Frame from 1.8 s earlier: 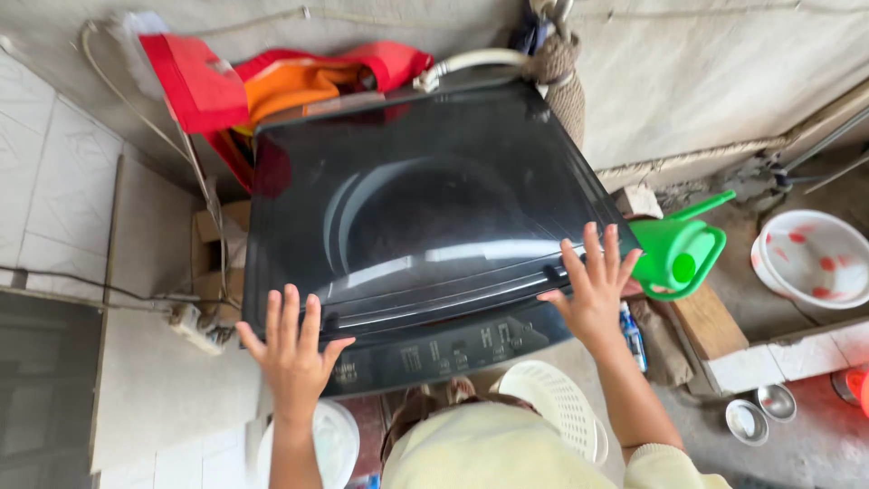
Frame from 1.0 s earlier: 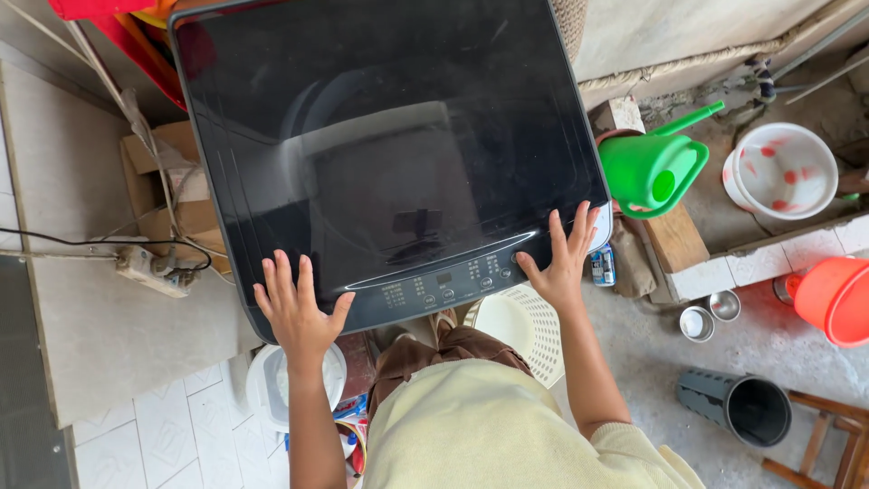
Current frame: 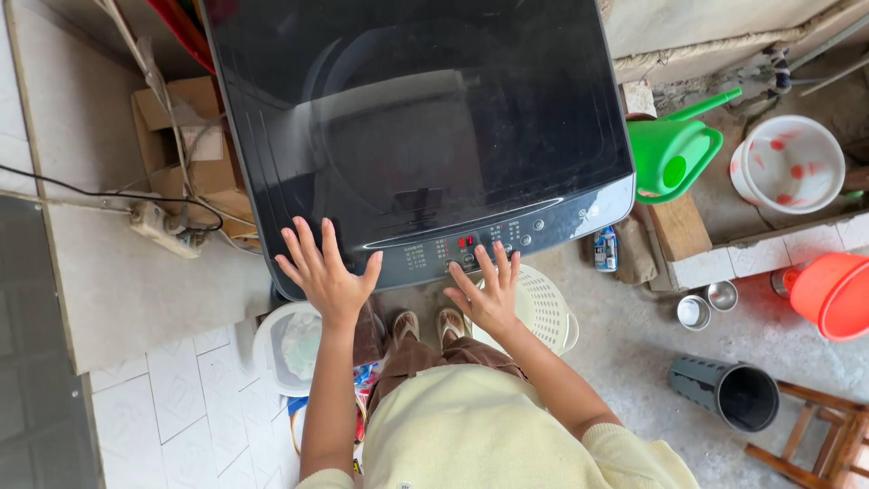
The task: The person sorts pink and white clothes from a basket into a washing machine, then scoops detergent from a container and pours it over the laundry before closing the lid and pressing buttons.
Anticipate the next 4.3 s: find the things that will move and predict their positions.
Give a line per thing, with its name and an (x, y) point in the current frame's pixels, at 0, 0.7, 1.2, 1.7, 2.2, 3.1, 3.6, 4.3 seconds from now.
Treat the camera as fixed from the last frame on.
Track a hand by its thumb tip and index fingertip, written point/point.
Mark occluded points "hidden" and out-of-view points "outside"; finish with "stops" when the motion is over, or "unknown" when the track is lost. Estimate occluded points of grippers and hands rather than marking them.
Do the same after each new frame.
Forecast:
left hand: (377, 250)/(325, 220) (456, 266)/(405, 230) stops
right hand: (446, 286)/(451, 266) (478, 276)/(477, 264) (477, 271)/(476, 261) stops

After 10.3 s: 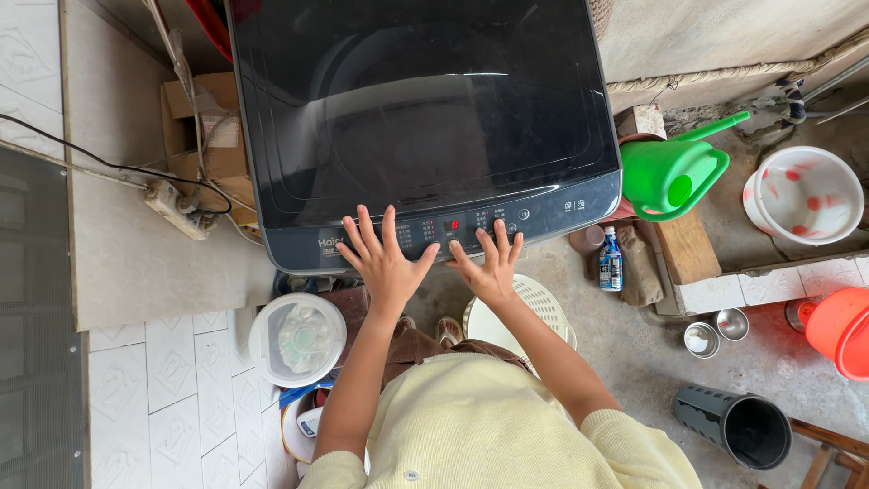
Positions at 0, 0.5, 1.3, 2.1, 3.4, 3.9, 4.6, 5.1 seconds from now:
right hand: (446, 260)/(451, 244) (446, 262)/(450, 245) (447, 262)/(451, 245) (446, 262)/(450, 244) (482, 255)/(497, 234) (483, 254)/(506, 231) stops

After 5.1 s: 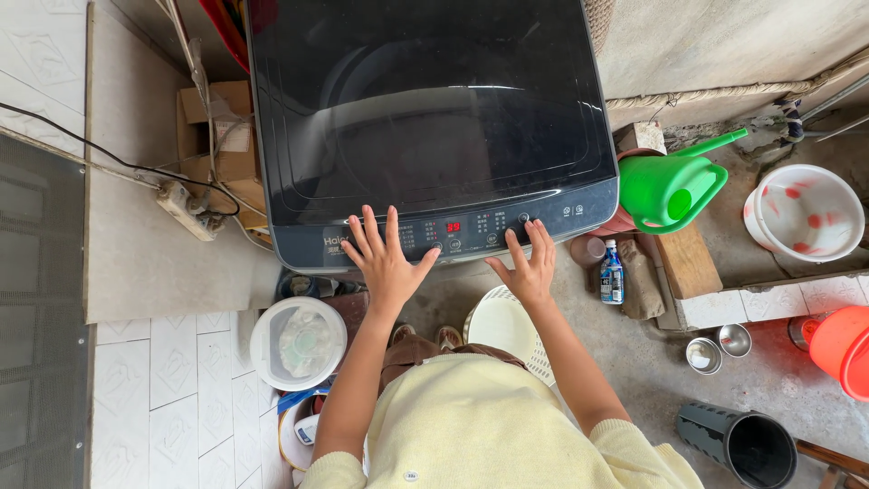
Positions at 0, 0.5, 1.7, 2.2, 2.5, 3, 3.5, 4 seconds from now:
left hand: (437, 252)/(390, 210) (420, 258)/(378, 218) (407, 265)/(367, 224) (406, 263)/(365, 223) unknown
right hand: (487, 256)/(509, 232) (510, 235)/(534, 205) (516, 228)/(542, 199) (516, 229)/(542, 199) (516, 229)/(542, 200) (516, 228)/(542, 199) (515, 228)/(542, 199) (521, 230)/(534, 214)

